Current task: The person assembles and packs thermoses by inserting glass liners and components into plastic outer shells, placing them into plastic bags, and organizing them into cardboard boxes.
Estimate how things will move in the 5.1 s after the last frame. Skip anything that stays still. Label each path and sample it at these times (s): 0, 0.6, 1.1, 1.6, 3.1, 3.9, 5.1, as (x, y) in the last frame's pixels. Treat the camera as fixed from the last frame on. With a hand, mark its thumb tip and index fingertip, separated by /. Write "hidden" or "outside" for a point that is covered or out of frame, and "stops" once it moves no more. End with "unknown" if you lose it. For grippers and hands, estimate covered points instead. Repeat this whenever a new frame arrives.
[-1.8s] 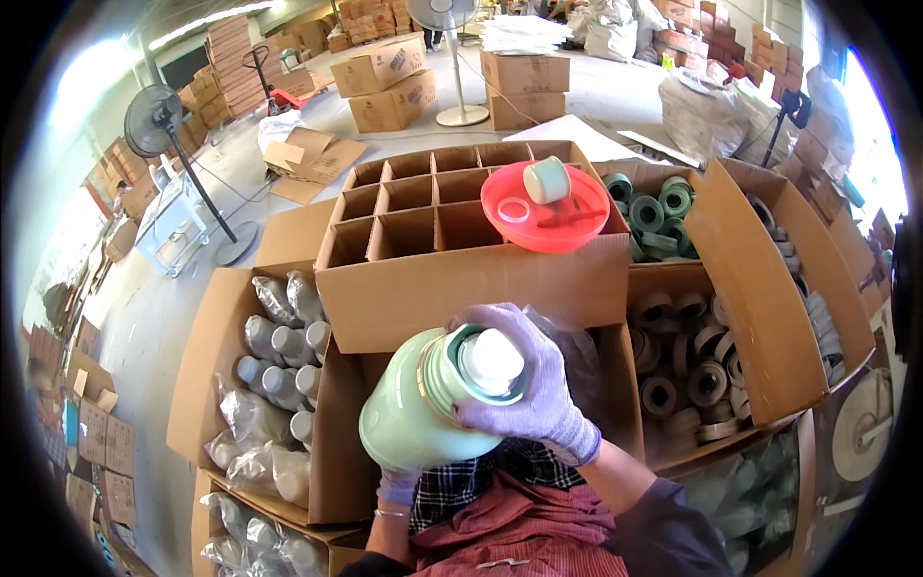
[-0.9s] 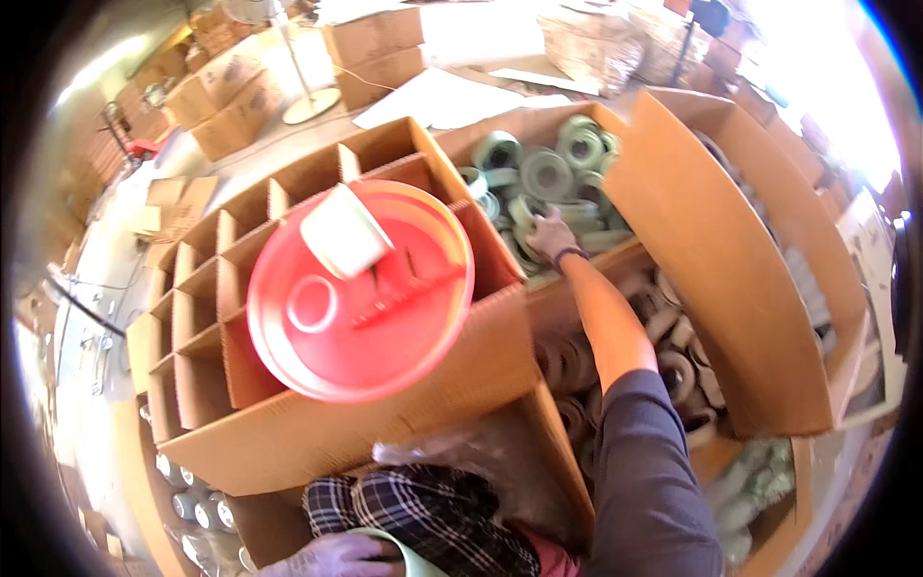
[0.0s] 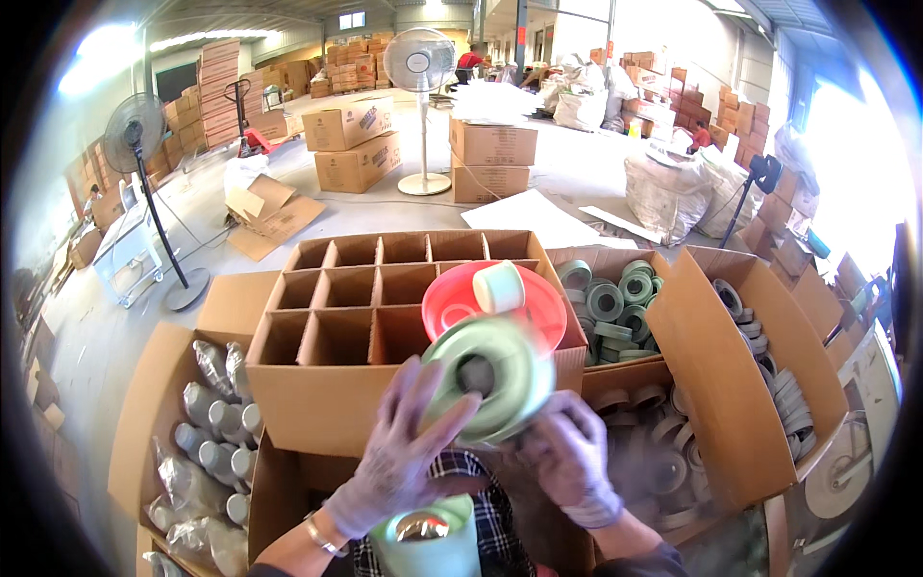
mint green thermos body with handle: (427, 545) (427, 545) (427, 545) (427, 545) (431, 574) outside (496, 514)
mint green round thermos base: (486, 379) (373, 431) (402, 411) (391, 495) (406, 519) (567, 565) (574, 488)
left hand: (475, 474)/(463, 395) (364, 455)/(357, 410) (412, 488)/(388, 411) (382, 529)/(391, 483) (379, 496)/(408, 481) (443, 575)/(455, 565) (404, 507)/(420, 494)
right hand: (550, 408)/(549, 411) (433, 444)/(422, 413) (387, 439)/(391, 381) (450, 450)/(439, 445) (441, 545)/(424, 522) (569, 566)/(552, 527) (562, 441)/(541, 423)

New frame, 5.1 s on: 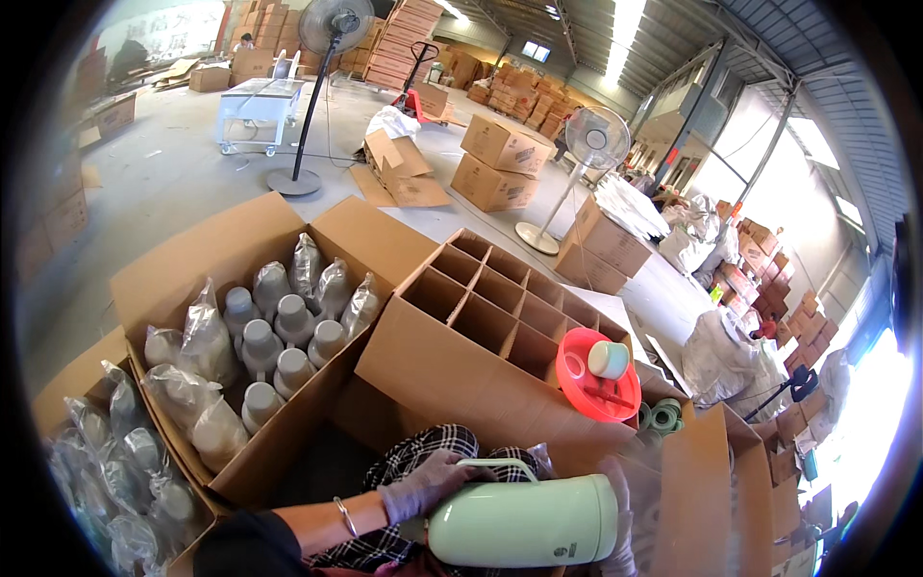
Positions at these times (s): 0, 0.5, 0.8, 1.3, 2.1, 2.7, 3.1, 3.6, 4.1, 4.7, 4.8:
mint green thermos body with handle: (519, 522) (532, 514) (519, 521) (540, 515) (490, 410) (561, 352) (538, 361) (418, 409) (418, 459) (399, 472) (403, 469)
mint green round thermos base: (609, 516) (616, 515) (602, 520) (596, 520) (522, 339) (528, 272) (521, 265) (436, 347) (452, 448) (442, 490) (449, 487)
mint green thermos cup cap: (607, 359) (607, 359) (607, 359) (607, 359) (602, 358) (547, 440) (508, 464) hidden hidden hidden hidden
red two-pronged wrench: (606, 397) (606, 397) (606, 397) (606, 397) (606, 397) (606, 397) (606, 397) (606, 397) (635, 385) (500, 460) (505, 510)
left hand: (481, 478)/(494, 475) (494, 477)/(507, 473) (487, 473)/(497, 480) (471, 469)/(484, 466) (438, 426)/(442, 409) (520, 408)/(523, 385) (503, 437)/(503, 410) (382, 437)/(389, 409) (378, 409)/(385, 424) (415, 431)/(419, 437) (412, 430)/(413, 437)
right hand: (612, 483)/(596, 468) (616, 501)/(599, 474) (600, 491)/(591, 474) (620, 515)/(592, 470) (600, 379)/(612, 349) (550, 465)/(608, 436) (566, 481)/(546, 451) (539, 461)/(534, 461) (607, 385)/(613, 387) (510, 499)/(504, 489) (507, 496)/(512, 487)

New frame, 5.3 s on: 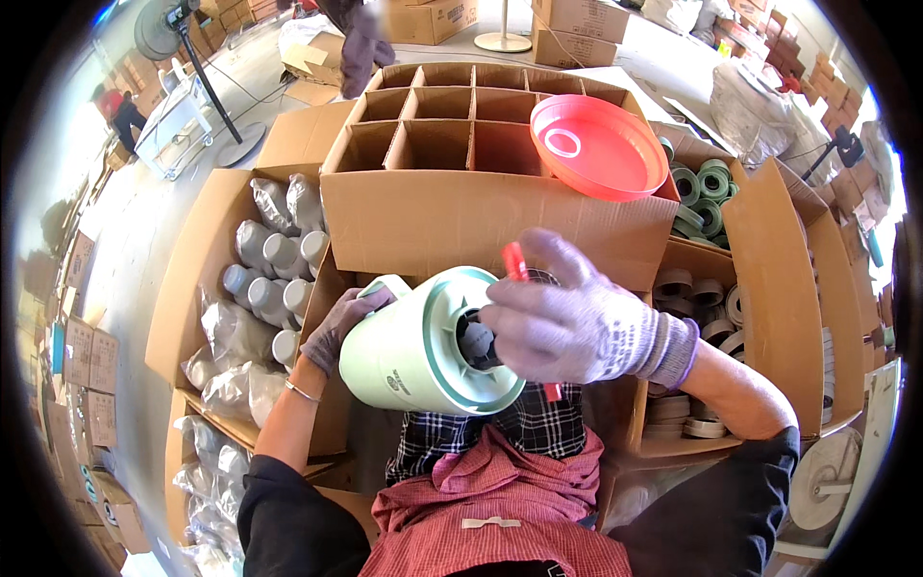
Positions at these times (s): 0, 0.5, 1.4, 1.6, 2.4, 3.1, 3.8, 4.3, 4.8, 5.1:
mint green thermos body with handle: (408, 349) (412, 329) (417, 378) (423, 371) (437, 329) (485, 427) (487, 418) (483, 429) (493, 424) (493, 424)
mint green round thermos base: (476, 340) (483, 309) (478, 387) (489, 373) hidden hidden hidden hidden hidden hidden
mint green thermos cup cap: hidden hidden hidden hidden hidden (491, 309) (495, 313) (482, 323) (498, 338) (498, 338)
red two-pronged wrench: (529, 317) (564, 295) (469, 399) (475, 382) (577, 237) (617, 171) stops
clear plastic bag: hidden hidden hidden hidden hidden hidden hidden (726, 472) (700, 221) (578, 108)
left hand: (388, 294)/(398, 306) (361, 293)/(373, 296) (421, 326)/(421, 329) (415, 331)/(422, 328) (353, 289)/(360, 282) (491, 406)/(505, 372) (469, 270)/(475, 258) (459, 273)/(464, 266) (605, 319)/(619, 243) (585, 163)/(576, 161)
right hand: (529, 345)/(517, 341) (541, 293)/(533, 296) (507, 361)/(474, 386) (503, 350)/(472, 385) (534, 314)/(523, 327) (634, 196)/(638, 175) (718, 419)/(733, 411) (732, 481)/(727, 483) (771, 150)/(748, 137) (641, 46)/(611, 42)

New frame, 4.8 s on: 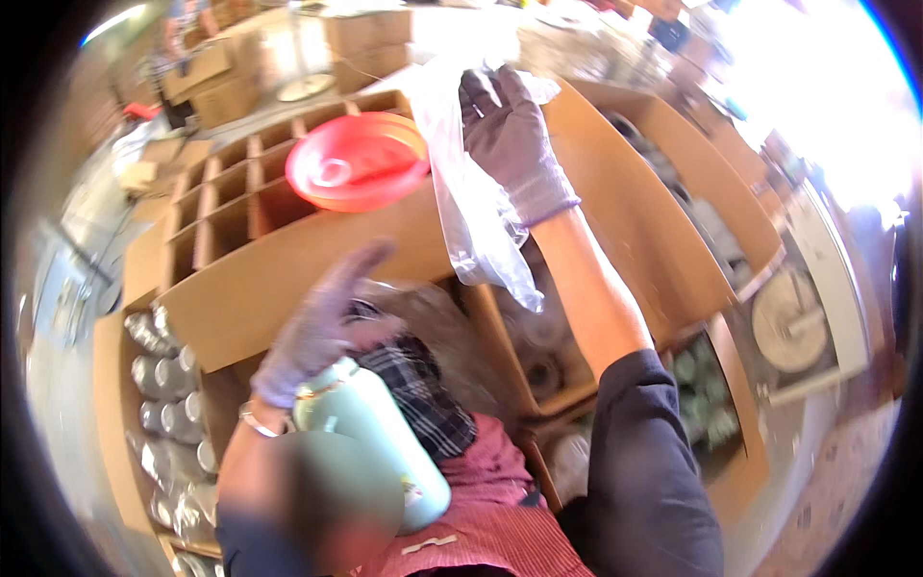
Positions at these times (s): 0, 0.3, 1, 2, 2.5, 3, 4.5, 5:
mint green thermos body with handle: (375, 447) (375, 447) (375, 447) (388, 451) (732, 438) (710, 428) (722, 433) (722, 433)
mint green thermos cup cap: (326, 375) (326, 375) (326, 375) (349, 375) (791, 428) (723, 410) hidden hidden
clear plastic bag: (469, 180) (307, 146) (321, 324) (391, 432) (747, 437) (716, 420) (724, 430) (724, 430)
cardboard box of bagged thermoses: (678, 411) (678, 411) (678, 411) (678, 411) (678, 411) (678, 411) (669, 399) (662, 430)
left hand: (399, 320)/(383, 246) (329, 191)/(327, 192) (274, 441)/(283, 420) (463, 562)/(486, 520) (465, 491)/(485, 469) (495, 464)/(499, 447) (553, 434)/(568, 407) (572, 436)/(589, 416)
right hand: (516, 72)/(487, 75) (341, 58)/(330, 66) (393, 344)/(392, 330) (415, 445)/(423, 405) (730, 459)/(737, 451) (690, 447)/(701, 448) (737, 369)/(742, 375) (560, 500)/(552, 497)

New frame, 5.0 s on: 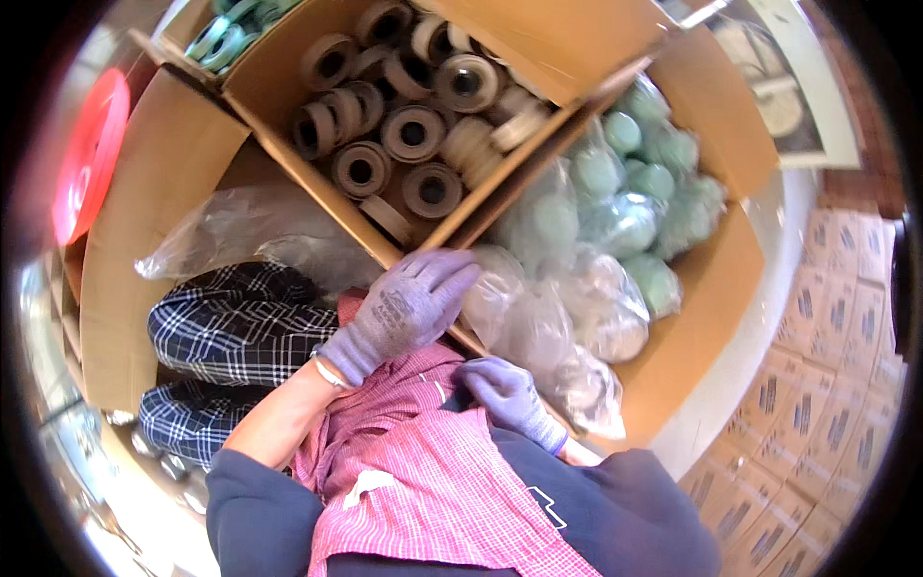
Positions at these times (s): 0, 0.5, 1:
cardboard box of bagged thermoses: (598, 245) (615, 271) (657, 271)
left hand: (456, 295)/(470, 260) (453, 298)/(439, 256) (577, 487)/(593, 468)
right hand: (481, 375)/(474, 368) (568, 402)/(541, 396) (707, 410)/(701, 399)

